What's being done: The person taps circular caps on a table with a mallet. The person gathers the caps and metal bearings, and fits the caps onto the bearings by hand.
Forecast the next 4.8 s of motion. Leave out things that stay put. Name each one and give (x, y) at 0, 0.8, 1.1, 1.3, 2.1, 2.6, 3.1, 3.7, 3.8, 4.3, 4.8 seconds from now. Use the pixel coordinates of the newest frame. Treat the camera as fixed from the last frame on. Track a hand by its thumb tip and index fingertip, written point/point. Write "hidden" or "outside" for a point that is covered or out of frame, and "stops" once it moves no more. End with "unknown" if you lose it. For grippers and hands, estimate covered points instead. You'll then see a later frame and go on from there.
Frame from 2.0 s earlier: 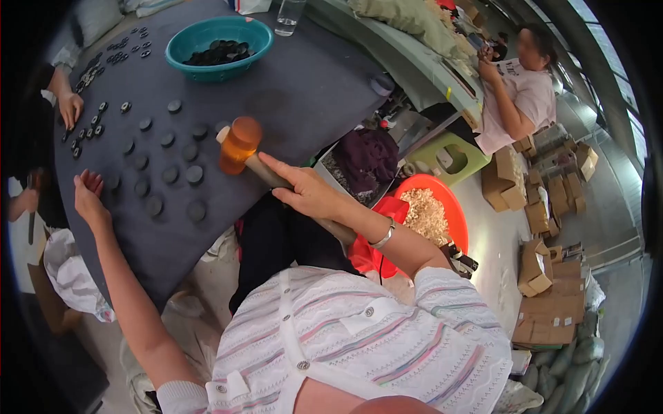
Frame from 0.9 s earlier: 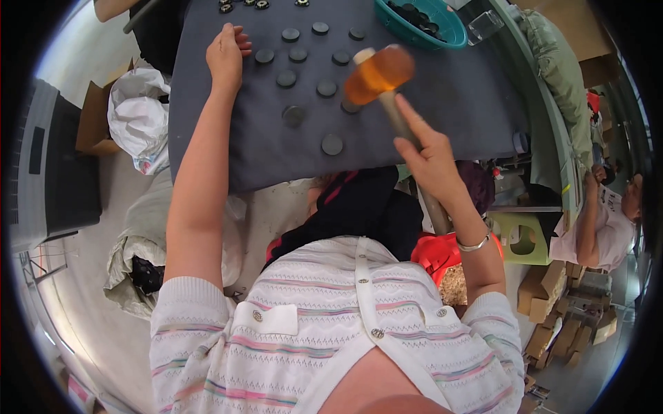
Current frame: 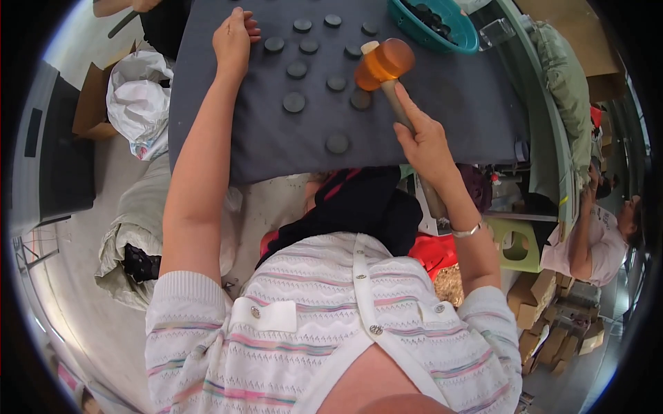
orange-headed mallet: (384, 64) (397, 48) (404, 52) (422, 52) (432, 68) (462, 86) (465, 84) (404, 9) outside (418, 34) (452, 81)
left hand: (237, 10)/(251, 14) (233, 11)/(249, 15) (233, 11)/(248, 14) (229, 12)/(246, 16) (230, 12)/(246, 16) (228, 11)/(243, 14) (227, 12)/(242, 16) (226, 16)/(238, 16) (223, 15)/(236, 17) (224, 17)/(236, 19) (243, 25)/(244, 20)
right hand: (398, 126)/(396, 84) (404, 97)/(412, 56) (409, 104)/(415, 68) (427, 105)/(436, 68) (438, 122)/(449, 85) (452, 152)/(467, 114) (458, 140)/(475, 103) (411, 70)/(416, 29) (400, 53)/(404, 17) (419, 82)/(428, 50) (449, 118)/(449, 115)

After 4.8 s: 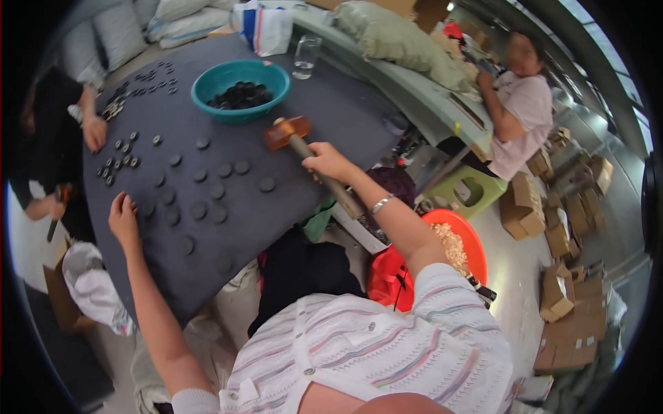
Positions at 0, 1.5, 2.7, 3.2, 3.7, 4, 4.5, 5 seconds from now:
handful of black caps: (194, 223) (194, 223) (191, 222) (186, 240) (187, 242) (163, 252) (200, 212) (200, 225)
left hand: (127, 197)/(126, 192) (152, 207)/(146, 199) (179, 221)/(174, 210) (187, 248)/(184, 239) (190, 238)/(186, 233) (169, 237)/(167, 231) (204, 214)/(195, 205) (177, 213)/(190, 210)
right hand: (305, 162)/(305, 159) (261, 185)/(268, 177) (211, 224)/(212, 213) (213, 222)/(214, 212) (217, 204)/(220, 195) (231, 230)/(223, 219) (228, 278)/(221, 263) (204, 232)/(199, 206)

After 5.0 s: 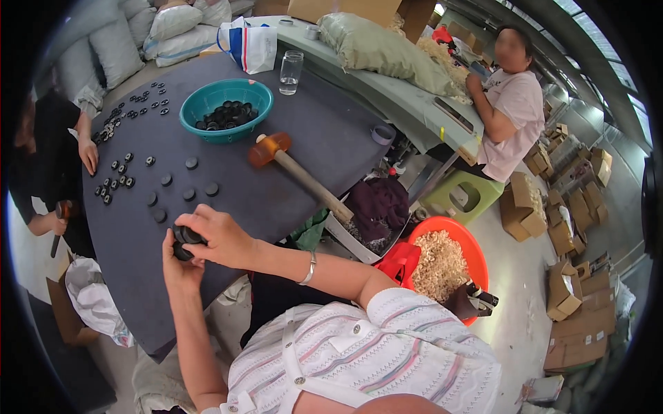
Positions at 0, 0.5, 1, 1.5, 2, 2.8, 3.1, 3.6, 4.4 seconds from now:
handful of black caps: (185, 241) (186, 247) (183, 253) (175, 255) (177, 255) (184, 259) (185, 254) (190, 259) (161, 268)
left hand: (168, 230)/(180, 227) (176, 241)/(186, 225) (170, 242)/(179, 223) (164, 242)/(175, 222) (161, 247)/(170, 227) (169, 251)/(181, 233) (171, 236)/(184, 215) (176, 247)/(186, 225) (144, 260)/(152, 244)
right hand: (190, 248)/(184, 224) (187, 261)/(178, 246) (184, 264)/(176, 245) (177, 273)/(158, 242) (181, 275)/(160, 236) (187, 275)/(169, 238) (189, 269)/(172, 233) (192, 276)/(170, 237) (195, 245)/(186, 222)

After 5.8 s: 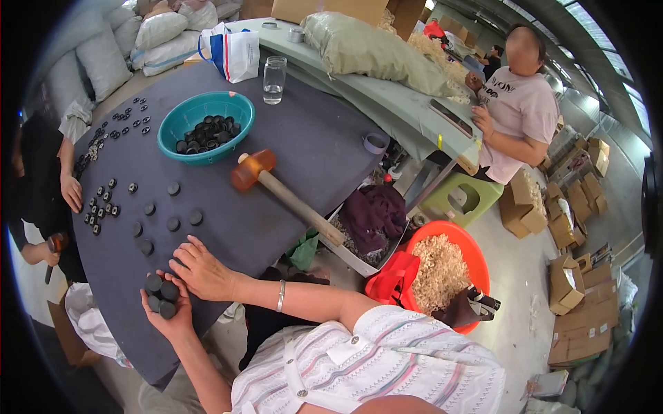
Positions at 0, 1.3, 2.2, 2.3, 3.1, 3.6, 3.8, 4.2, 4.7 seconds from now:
handful of black caps: (162, 296) outside hidden hidden hidden hidden hidden hidden hidden
handful of black caps: (168, 220) (168, 220) (168, 220) (168, 220) (169, 216) (173, 213) (182, 215) (175, 211) (135, 227)
left hand: (143, 288)/(149, 272) outside (143, 239)/(135, 229) (139, 237)/(132, 226) (143, 229)/(138, 223) (177, 220)/(171, 210) (184, 223)/(179, 214) (176, 217)/(172, 211) (118, 211)/(127, 203)
right hand: (183, 281)/(174, 261) (190, 271)/(179, 259) (194, 261)/(186, 243) (194, 261)/(187, 242) (199, 240)/(202, 229) (195, 222)/(197, 215) (195, 224)/(199, 216) (195, 224)/(200, 217) (193, 192)/(200, 199)

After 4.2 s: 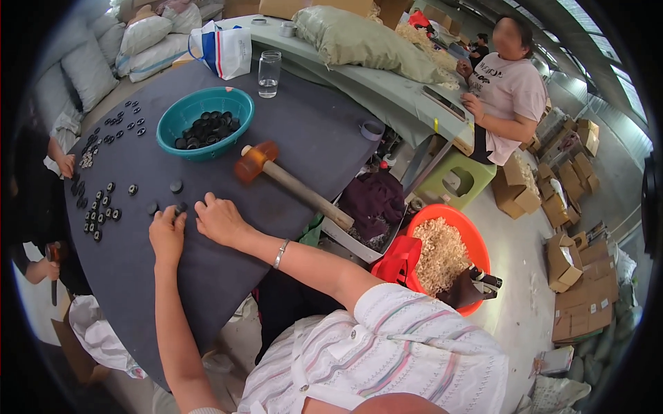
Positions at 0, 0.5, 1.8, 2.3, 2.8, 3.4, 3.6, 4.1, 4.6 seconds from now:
handful of black caps: (179, 208) (139, 227) (174, 232) (172, 254) outside hidden hidden hidden hidden
left hand: (180, 214)/(176, 209) (120, 212)/(128, 204) (156, 227)/(164, 218) (146, 254)/(155, 242) outside (131, 400)/(125, 395) (136, 359)/(132, 352) unknown
right hand: (200, 220)/(205, 212) (197, 187)/(204, 194) (164, 227)/(153, 213) (183, 216)/(176, 210) (189, 228)/(186, 220) outside outside outside (321, 359)/(294, 392)

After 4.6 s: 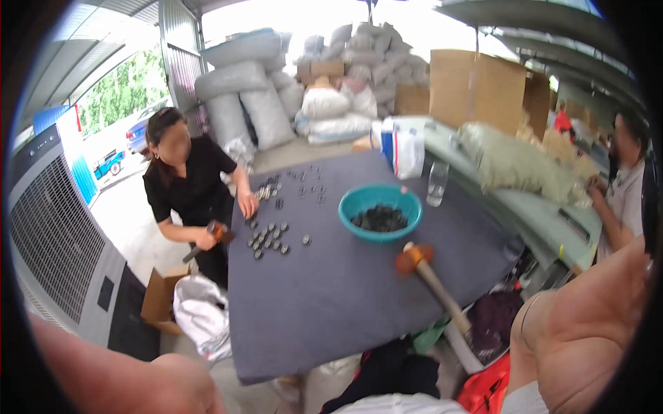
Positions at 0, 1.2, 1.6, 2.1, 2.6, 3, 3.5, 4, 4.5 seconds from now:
group of metal bearings: (269, 239) (276, 237) (306, 254) (320, 274) (320, 274) (320, 274) (316, 272) (324, 271) (321, 278)
black-rimmed metal bearing: hidden hidden (253, 242) (253, 242) (254, 236) (254, 243) (271, 275) stops
left hand: (234, 377)/(210, 334) (285, 236)/(275, 225) (322, 259)/(316, 242) (318, 230)/(306, 218) (277, 231)/(265, 222) (278, 239)/(263, 233) (314, 266)/(301, 249) (342, 282)/(338, 260) (339, 247)/(328, 232)
right hand: (403, 374)/(386, 370) (359, 303)/(362, 281) (359, 300)/(361, 280) (360, 299)/(363, 280) (361, 300)/(363, 282) (361, 299)/(363, 283) (358, 297)/(362, 287) stops

